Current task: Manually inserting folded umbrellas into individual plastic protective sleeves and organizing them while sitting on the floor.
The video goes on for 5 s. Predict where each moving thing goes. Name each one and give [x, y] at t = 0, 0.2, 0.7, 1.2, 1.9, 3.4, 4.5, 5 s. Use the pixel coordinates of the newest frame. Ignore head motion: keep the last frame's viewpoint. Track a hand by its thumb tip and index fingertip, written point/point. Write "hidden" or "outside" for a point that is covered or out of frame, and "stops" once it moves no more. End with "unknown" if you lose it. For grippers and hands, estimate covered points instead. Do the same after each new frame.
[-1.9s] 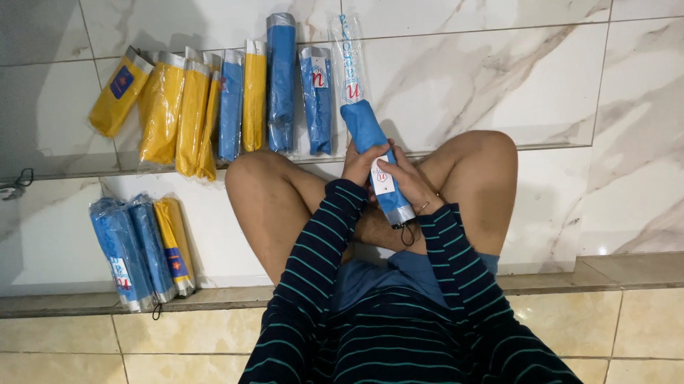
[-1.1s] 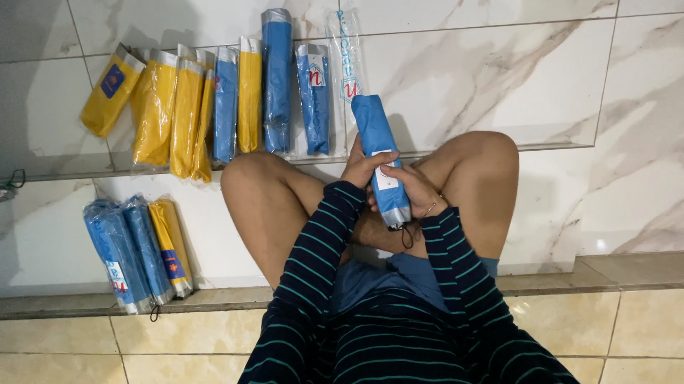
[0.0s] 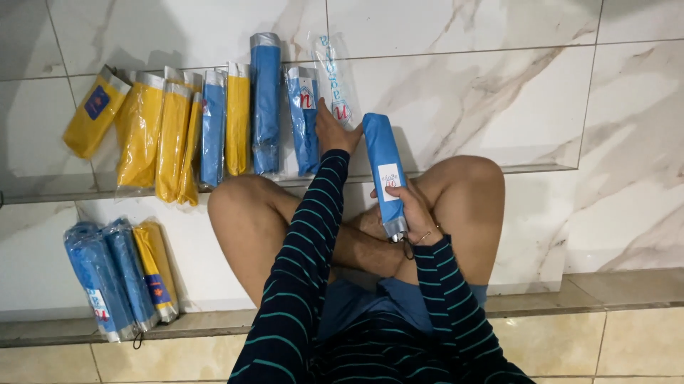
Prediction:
blue folded umbrella: [386, 176] [382, 178] [394, 195] [389, 260] [422, 260] [399, 296] [394, 301] [401, 296]
clear printed plastic sleeve: [332, 80] [335, 79] [343, 96] [333, 136] [341, 172] [332, 183] [340, 179] [360, 180]
left hand: [362, 125]/[322, 100] [358, 121]/[323, 90] [367, 122]/[343, 104] [333, 164]/[341, 157] [354, 191]/[342, 179] [338, 190]/[346, 171] [361, 208]/[353, 182] [369, 223]/[381, 200]
right hand: [385, 185]/[386, 173] [381, 185]/[384, 174] [391, 211]/[395, 186] [399, 280]/[386, 261] [423, 278]/[406, 262] [417, 329]/[409, 282] [410, 338]/[408, 285] [411, 326]/[411, 275]

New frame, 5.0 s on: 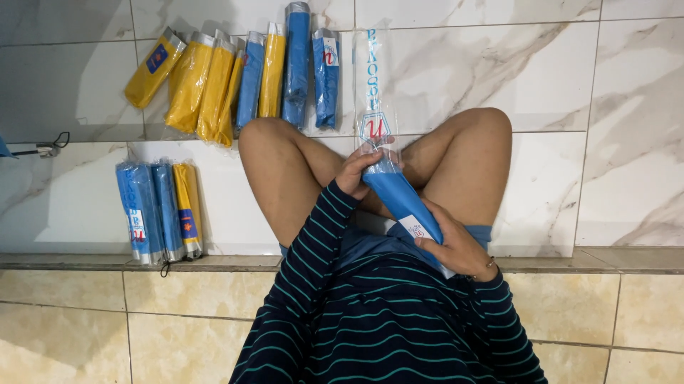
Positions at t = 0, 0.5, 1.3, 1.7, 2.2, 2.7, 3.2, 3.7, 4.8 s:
blue folded umbrella: [407, 215] [413, 213] [423, 168] [419, 161] [415, 160] [410, 159] [407, 211] [411, 205] [400, 199]
clear printed plastic sleeve: [374, 101] [337, 113] [355, 128] [364, 142] [371, 137] [378, 129] [385, 125] [369, 120] [351, 121]
left hand: [381, 152]/[393, 136] [370, 147]/[372, 147] [387, 172]/[378, 162] [404, 180]/[369, 138] [386, 171]/[379, 153] [377, 161]/[380, 155] [370, 153]/[372, 136] [377, 165]/[375, 142] [367, 163]/[373, 146]
right hand: [415, 241]/[417, 198] [422, 244]/[424, 201] [421, 183]/[421, 175] [418, 173]/[409, 175] [411, 177]/[406, 177] [407, 175]/[406, 169] [411, 239]/[400, 207] [419, 224]/[409, 194] [404, 223]/[410, 186]

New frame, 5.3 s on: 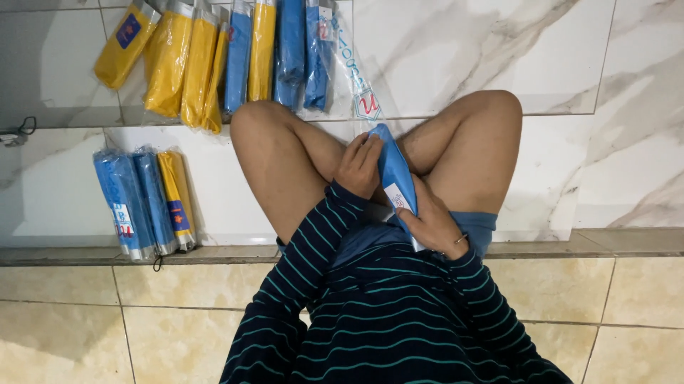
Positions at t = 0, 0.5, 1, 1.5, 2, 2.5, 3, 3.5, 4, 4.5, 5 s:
blue folded umbrella: [397, 183] [380, 176] [379, 161] [373, 154] [362, 125] [399, 142] [316, 178] [158, 226] [184, 201] [179, 198] [195, 195]
clear printed plastic sleeve: [354, 77] [353, 74] [357, 83] [361, 118] [361, 123] [399, 140] [317, 176] [158, 225] [184, 201] [179, 198] [195, 195]
left hand: [378, 149]/[385, 139] [365, 115]/[332, 104] [364, 118]/[363, 115] [386, 132]/[381, 132] [380, 132]/[389, 140] [407, 175]/[410, 161] [314, 219]/[306, 194] [181, 264]/[177, 260] [225, 235]/[209, 235] [222, 233]/[203, 233] [217, 231]/[195, 233]
right hand: [398, 206]/[404, 167] [385, 204]/[393, 167] [381, 185]/[400, 148] [379, 185]/[415, 151] [390, 189]/[413, 160] [426, 134]/[405, 128] [355, 122]/[361, 119] [176, 179]/[174, 152] [189, 171]/[189, 149] [183, 189]/[183, 152] [197, 213]/[191, 181]

